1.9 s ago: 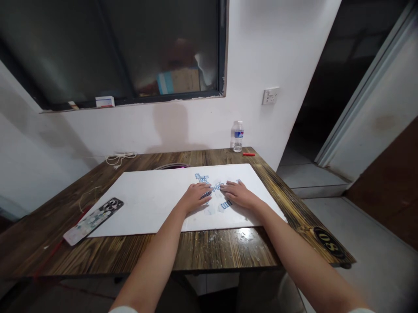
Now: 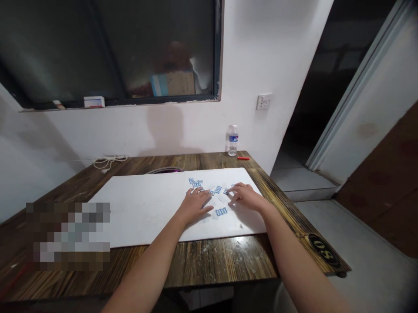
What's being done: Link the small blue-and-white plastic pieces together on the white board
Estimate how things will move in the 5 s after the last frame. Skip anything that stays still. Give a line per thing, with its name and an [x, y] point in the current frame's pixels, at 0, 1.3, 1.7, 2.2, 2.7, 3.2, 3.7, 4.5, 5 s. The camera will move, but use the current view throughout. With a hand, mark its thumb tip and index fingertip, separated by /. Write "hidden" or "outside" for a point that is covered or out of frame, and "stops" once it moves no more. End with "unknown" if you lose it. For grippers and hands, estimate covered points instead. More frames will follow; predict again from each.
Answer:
left hand: [212, 208]/[214, 196] [204, 196]/[205, 191] [199, 195]/[198, 189] [199, 193]/[197, 190] [200, 195]/[199, 186] [200, 196]/[199, 188] [199, 193]/[199, 189] [198, 193]/[199, 197] [197, 192]/[199, 194]
right hand: [237, 200]/[229, 205] [232, 196]/[219, 197] [230, 193]/[221, 194] [230, 191]/[223, 193] [232, 190]/[224, 191] [233, 190]/[226, 190] [236, 188]/[232, 186] [238, 187]/[233, 185] [228, 193]/[229, 191]

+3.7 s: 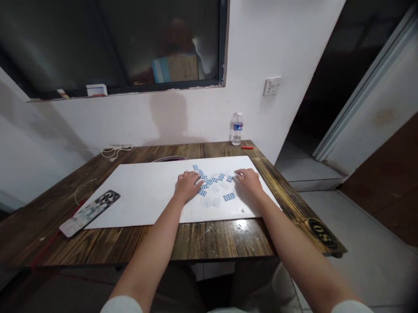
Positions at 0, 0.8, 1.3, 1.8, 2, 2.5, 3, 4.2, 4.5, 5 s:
small blue-and-white plastic piece: [230, 178] [231, 180] [230, 179] [221, 182] [217, 184] [209, 177] [209, 178] [218, 181] [218, 183] [207, 175]
small blue-and-white plastic piece: [229, 197] [229, 197] [229, 197] [229, 197] [229, 197] [228, 198] [228, 198] [220, 184] [218, 186] hidden
left hand: [202, 181]/[202, 177] [201, 180]/[201, 184] [200, 179]/[202, 181] [212, 183]/[213, 183] [216, 187]/[218, 187] [208, 180]/[208, 181] [208, 180]/[208, 181] [218, 185]/[215, 187] [219, 186]/[215, 188] [208, 177]/[206, 178]
right hand: [238, 176]/[234, 174] [240, 175]/[235, 173] [230, 181]/[231, 179] [223, 179]/[224, 181] [218, 184]/[219, 186] [231, 201]/[229, 194] [232, 200]/[229, 194] [221, 182]/[225, 185] [218, 185]/[223, 189] [243, 166]/[244, 166]

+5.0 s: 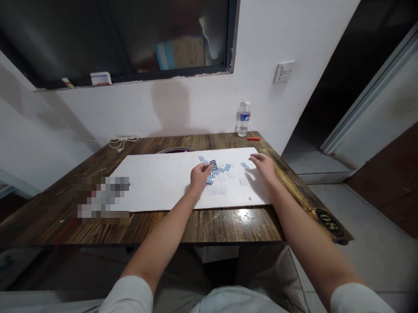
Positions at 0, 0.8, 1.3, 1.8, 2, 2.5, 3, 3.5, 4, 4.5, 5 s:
small blue-and-white plastic piece: [213, 164] [211, 164] [212, 164] [225, 175] [227, 176] [231, 168] [232, 167] [231, 168] [230, 169] [224, 174] [224, 174]
small blue-and-white plastic piece: [244, 165] [233, 171] [233, 174] [226, 178] [228, 180] hidden hidden hidden hidden hidden hidden
left hand: [214, 166]/[212, 167] [212, 165]/[210, 167] [213, 166]/[211, 168] [225, 177]/[222, 179] [227, 180]/[223, 181] [212, 169]/[213, 169] [203, 174]/[200, 170] [201, 175]/[199, 175] [199, 167]/[199, 170] [220, 177]/[217, 180] [222, 177]/[219, 180]
right hand: [249, 156]/[249, 156] [232, 172]/[231, 170] [234, 171]/[234, 171] [226, 172]/[228, 173] [226, 175]/[228, 171] [231, 167]/[236, 169] [231, 165]/[236, 168] [230, 166]/[235, 170] [229, 168]/[234, 171] [222, 173]/[228, 177] [223, 173]/[227, 176]

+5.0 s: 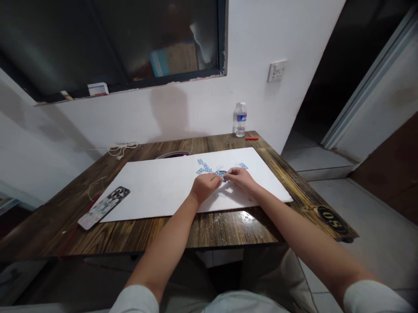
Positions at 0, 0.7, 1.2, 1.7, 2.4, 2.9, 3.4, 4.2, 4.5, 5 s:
small blue-and-white plastic piece: [223, 177] [222, 178] [223, 173] [230, 166] [230, 167] stops
left hand: [222, 180]/[219, 182] [219, 175]/[219, 175] [223, 178]/[223, 179] [211, 171]/[213, 172] [209, 180]/[208, 181] [209, 180]/[211, 179] [208, 180]/[211, 177] [208, 180]/[209, 183] [210, 180]/[211, 180] [211, 178]/[212, 178]
right hand: [222, 175]/[227, 179] [221, 178]/[226, 180] [226, 170]/[225, 176] [230, 166]/[231, 168] [229, 166]/[232, 169] [228, 168]/[231, 170] stops

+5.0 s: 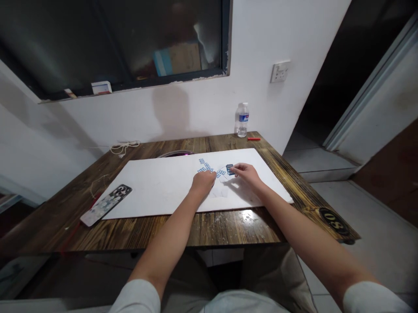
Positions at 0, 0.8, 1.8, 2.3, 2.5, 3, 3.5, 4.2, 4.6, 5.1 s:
small blue-and-white plastic piece: [230, 170] [227, 173] [230, 168] [232, 167] [231, 167] [231, 169] [223, 175] [226, 172] stops
small blue-and-white plastic piece: hidden hidden hidden [212, 184] [212, 183] [212, 182] [220, 177] hidden hidden hidden
left hand: [213, 178]/[214, 178] [215, 171]/[218, 171] [216, 175]/[221, 174] [210, 185]/[211, 189] [211, 185]/[216, 184] [210, 184]/[217, 175] [222, 176]/[218, 172] [199, 165]/[198, 163] [202, 174]/[204, 172] [196, 173]/[201, 172]

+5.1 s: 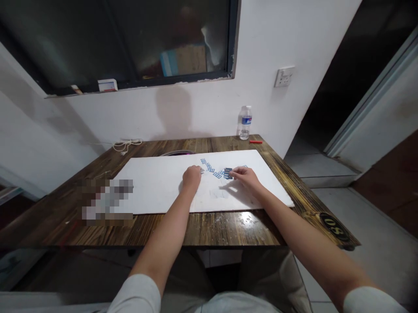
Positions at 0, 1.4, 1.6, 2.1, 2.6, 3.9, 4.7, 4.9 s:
left hand: [197, 173]/[202, 172] [218, 171]/[217, 168] [216, 176]/[217, 168] [217, 181]/[219, 177] [215, 183]/[215, 179] [221, 174]/[218, 175] [218, 180]/[220, 175] [219, 181]/[223, 177]

